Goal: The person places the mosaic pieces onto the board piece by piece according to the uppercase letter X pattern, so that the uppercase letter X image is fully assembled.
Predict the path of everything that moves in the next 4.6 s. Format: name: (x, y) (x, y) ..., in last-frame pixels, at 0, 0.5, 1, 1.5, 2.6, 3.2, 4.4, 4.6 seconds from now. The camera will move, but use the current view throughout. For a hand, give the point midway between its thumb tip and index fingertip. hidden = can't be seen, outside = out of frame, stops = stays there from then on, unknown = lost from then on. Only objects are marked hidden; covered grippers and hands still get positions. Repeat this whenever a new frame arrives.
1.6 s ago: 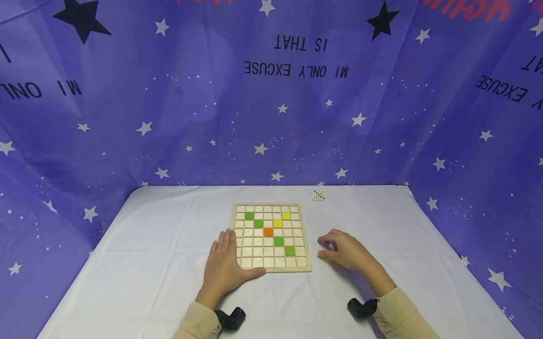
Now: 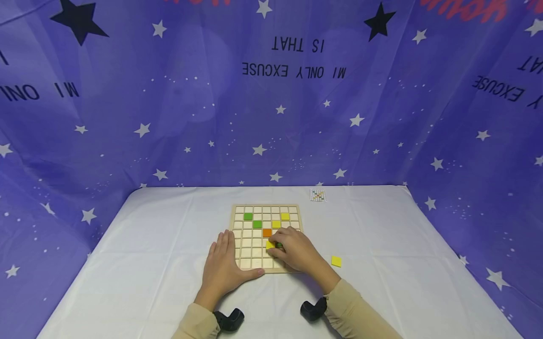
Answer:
yellow square mosaic tile: (270, 245) (257, 245) stops
yellow square mosaic tile: (336, 261) (336, 261) (336, 261) (336, 261) (336, 261) hidden (316, 252) (299, 251)
right hand: (267, 248) (255, 249) (254, 245) (254, 245) (266, 244) (316, 246) (313, 258) (297, 256)

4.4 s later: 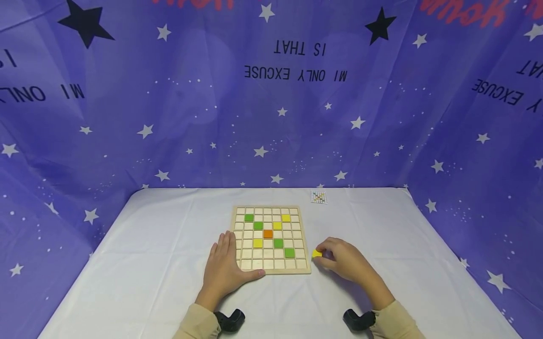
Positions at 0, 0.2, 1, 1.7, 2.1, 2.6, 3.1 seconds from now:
yellow square mosaic tile: (316, 253) (300, 252) (249, 253) stops
right hand: (314, 259) (298, 257) (247, 257) stops

